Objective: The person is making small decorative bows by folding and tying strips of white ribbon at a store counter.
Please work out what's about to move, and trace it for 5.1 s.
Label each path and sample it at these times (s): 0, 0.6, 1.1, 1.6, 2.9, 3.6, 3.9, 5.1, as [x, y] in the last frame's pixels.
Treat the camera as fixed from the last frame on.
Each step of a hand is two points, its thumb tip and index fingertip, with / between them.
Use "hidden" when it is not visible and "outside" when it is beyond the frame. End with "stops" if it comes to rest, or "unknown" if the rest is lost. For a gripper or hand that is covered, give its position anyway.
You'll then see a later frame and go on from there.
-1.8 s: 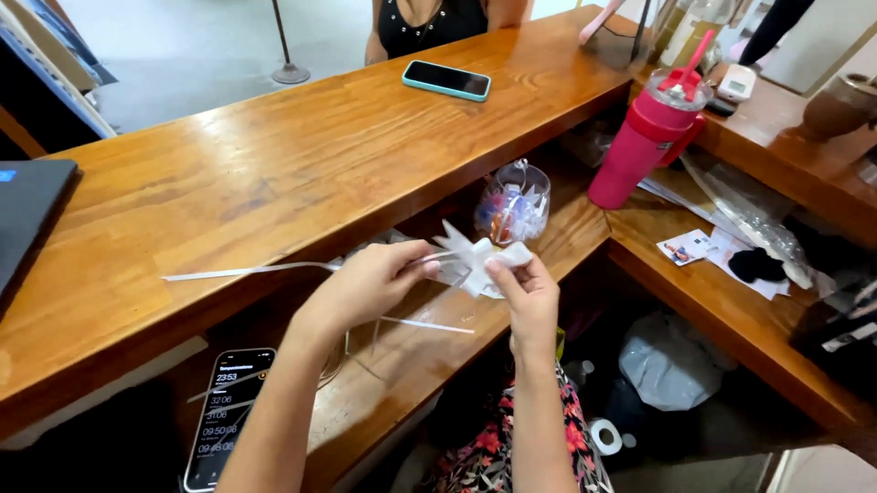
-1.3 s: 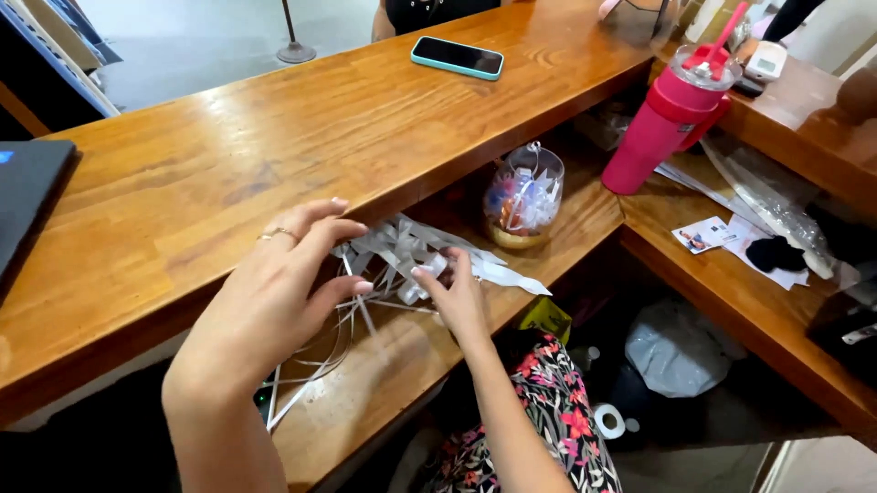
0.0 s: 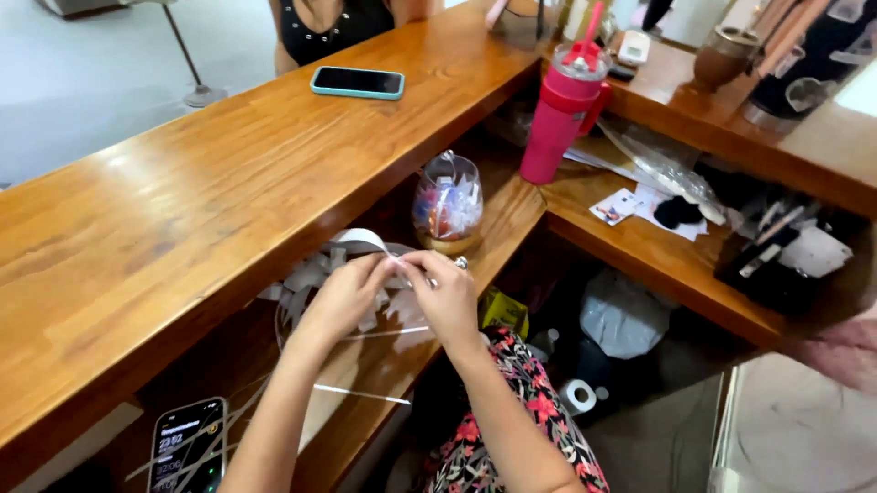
white ribbon pull bow: [384, 251] [370, 271] [405, 287] [421, 298] [403, 293] [396, 289] [384, 292] [370, 310]
left hand: [397, 265]/[398, 263] [361, 234]/[376, 236] [411, 276]/[422, 265] [375, 295]/[370, 260] [393, 292]/[392, 261] [393, 293]/[386, 273] [387, 284]/[374, 281] [327, 266]/[326, 250]
right hand: [398, 268]/[398, 266] [393, 311]/[384, 307] [397, 299]/[396, 285] [417, 292]/[408, 292] [391, 296]/[395, 285] [388, 304]/[390, 289] [412, 295]/[415, 261] [375, 303]/[375, 298]

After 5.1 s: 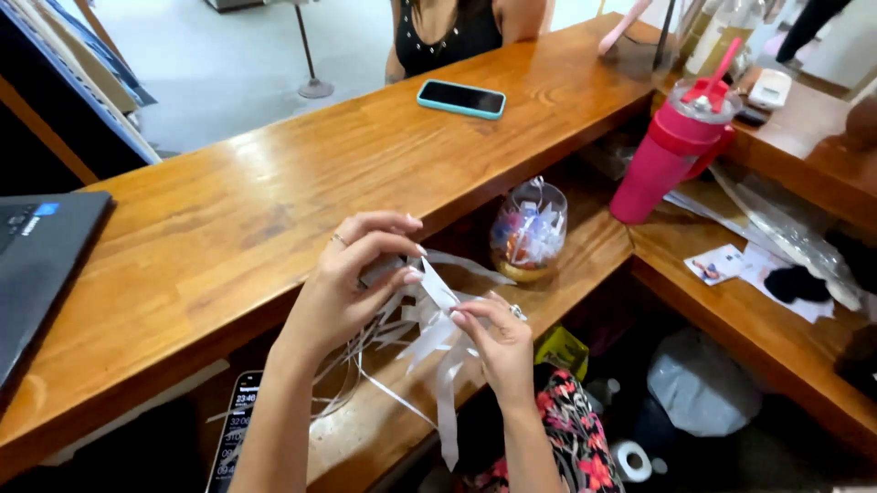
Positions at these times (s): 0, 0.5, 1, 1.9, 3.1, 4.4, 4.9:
white ribbon pull bow: [445, 318] [437, 306] [411, 291] [415, 286] [410, 310] [417, 302] [432, 286]
left hand: [421, 270]/[423, 255] [437, 284]/[431, 280] [422, 310]/[395, 217] [409, 326]/[379, 225] [418, 323]/[407, 237] [408, 283]/[418, 275] [438, 276]/[429, 289]
right hand: [451, 311]/[451, 306] [444, 303]/[442, 304] [423, 276]/[418, 276] [418, 261]/[415, 262] [406, 295]/[409, 292] [421, 292]/[426, 293] [437, 292]/[441, 292]

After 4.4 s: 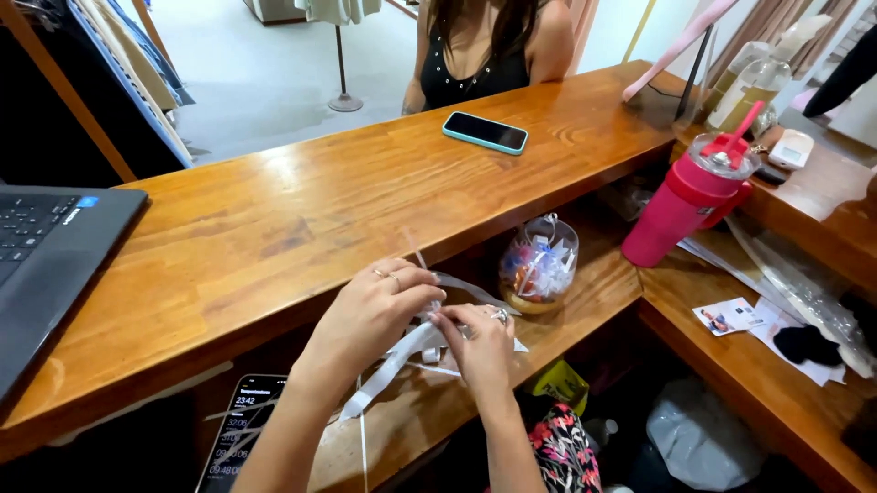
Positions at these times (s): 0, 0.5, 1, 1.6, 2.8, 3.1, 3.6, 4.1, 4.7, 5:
white ribbon pull bow: [428, 326] [447, 317] [440, 340] [442, 350] [455, 376] [485, 365] [486, 341] [459, 345] [470, 344] [470, 344]
white ribbon pull bow with long tails: [473, 289] [473, 289] [473, 289] [473, 289] [473, 289] [473, 289] [473, 289] [473, 289] [473, 289] [449, 277]
left hand: [421, 308]/[432, 301] [451, 304]/[441, 316] [429, 274]/[422, 289] [432, 297]/[454, 288] [466, 314]/[476, 293] [490, 344]/[464, 339] [474, 324]/[462, 327] [362, 359]/[359, 365] [406, 376]/[404, 343] [405, 341]/[408, 324]
right hand: [432, 316]/[437, 318] [448, 319]/[452, 319] [436, 337]/[444, 343] [457, 338]/[462, 342] [460, 347]/[457, 345] [473, 354]/[466, 357] [506, 346]/[496, 325] [474, 338]/[485, 336] [509, 315]/[511, 306] [467, 286]/[468, 275]

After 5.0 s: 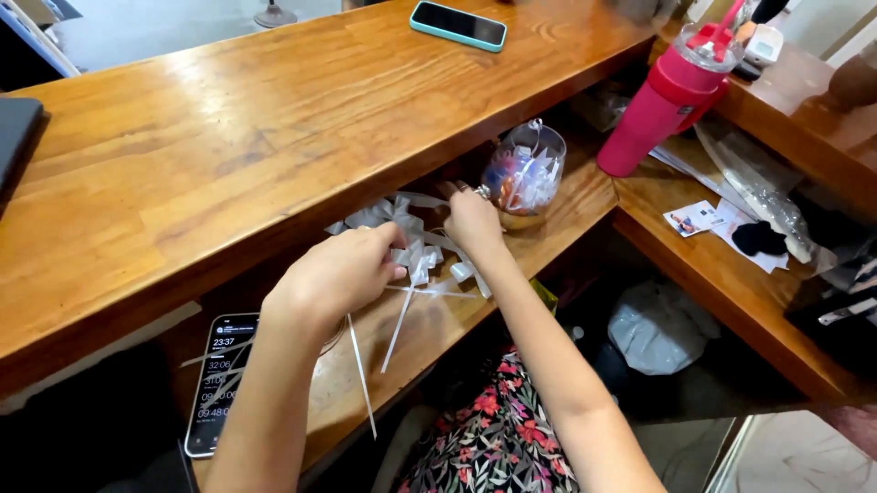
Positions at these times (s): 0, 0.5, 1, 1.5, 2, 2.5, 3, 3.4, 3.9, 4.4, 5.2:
white ribbon pull bow with long tails: [432, 201] [429, 201] [468, 248] [527, 254] [530, 260] [542, 276] [476, 280] [394, 330] [420, 322] [503, 296] [474, 379]
left hand: [395, 270]/[396, 252] [434, 228]/[427, 233] [467, 209]/[480, 221] [475, 272]/[464, 278] [495, 254]/[491, 241] [495, 256]/[485, 256] [486, 244]/[476, 254] [436, 187]/[424, 196] [440, 234]/[459, 220] [453, 274]/[446, 271] [318, 147]/[324, 170]
right hand: [448, 213]/[448, 201] [443, 201]/[441, 197] [489, 289]/[461, 264] [488, 234]/[479, 222] [480, 263]/[471, 254] [547, 254]/[513, 237] [462, 273]/[468, 260] [443, 283]/[442, 293] [446, 290]/[443, 284] [463, 287]/[458, 290] [434, 324]/[432, 336]

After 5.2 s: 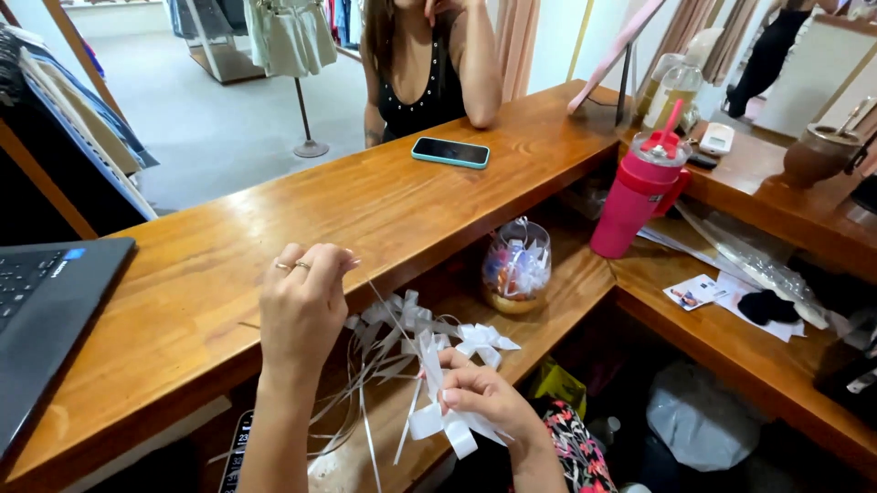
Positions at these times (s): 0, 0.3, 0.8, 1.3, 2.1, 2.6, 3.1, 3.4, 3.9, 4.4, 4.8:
white ribbon pull bow with long tails: [444, 408] [456, 430] [477, 380] [491, 386] [481, 326] [481, 355] [471, 359] [470, 357] [493, 355] [467, 325] [458, 319]
left hand: [342, 254]/[345, 270] [340, 265]/[344, 270] [477, 356]/[496, 331] [481, 374]/[477, 354] [458, 314]/[472, 315] [457, 339]/[465, 346] [463, 333]/[466, 346] [466, 331]/[467, 339] [462, 322]/[461, 332] [381, 449]/[390, 441] [353, 403]/[338, 335]
right hand: [442, 399]/[441, 412] [450, 416]/[451, 429] [470, 363]/[461, 359] [481, 356]/[472, 358] [494, 346]/[480, 323] [490, 392]/[496, 318] [468, 382]/[472, 350] [468, 383]/[473, 349] [507, 371]/[512, 347] [476, 320]/[479, 318] [454, 302]/[472, 288]

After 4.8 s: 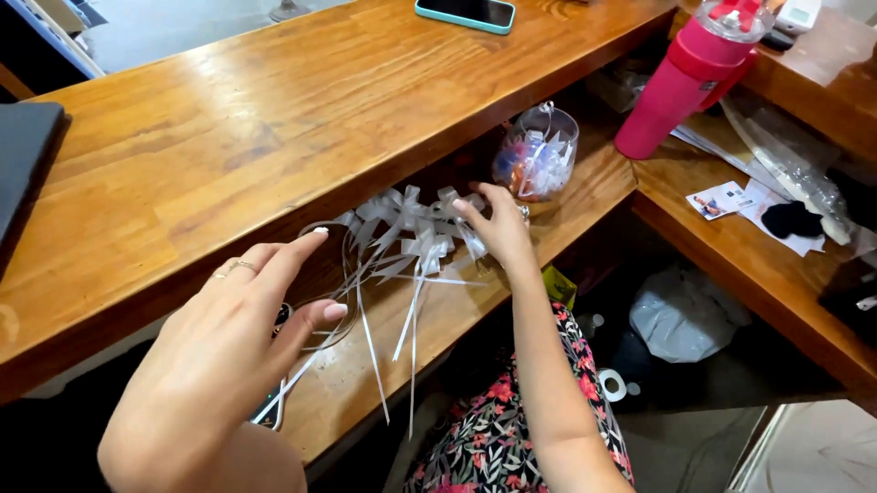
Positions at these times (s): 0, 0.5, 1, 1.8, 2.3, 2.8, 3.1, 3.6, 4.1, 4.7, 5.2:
white ribbon pull bow with long tails: [458, 222] [488, 241] [491, 244] [502, 258] [508, 254] [541, 228] [527, 232] [528, 219] [507, 233] [512, 241] [526, 241]
left hand: [340, 315]/[320, 238] [444, 319]/[432, 252] [435, 328]/[446, 299] [489, 286]/[493, 231] [468, 245]/[476, 244] [364, 234]/[393, 215] [449, 285]/[446, 257] [512, 244]/[497, 230] [479, 220]/[479, 209] [490, 237]/[490, 227] [460, 223]/[459, 213]
right hand: [455, 203]/[475, 187] [499, 224]/[494, 205] [481, 266]/[506, 220] [518, 270]/[520, 252] [496, 270]/[509, 253] [541, 231]/[533, 228] [527, 231]/[519, 233] [516, 234]/[515, 229] [552, 250]/[554, 239] [532, 253]/[530, 254] [554, 249]/[541, 255]

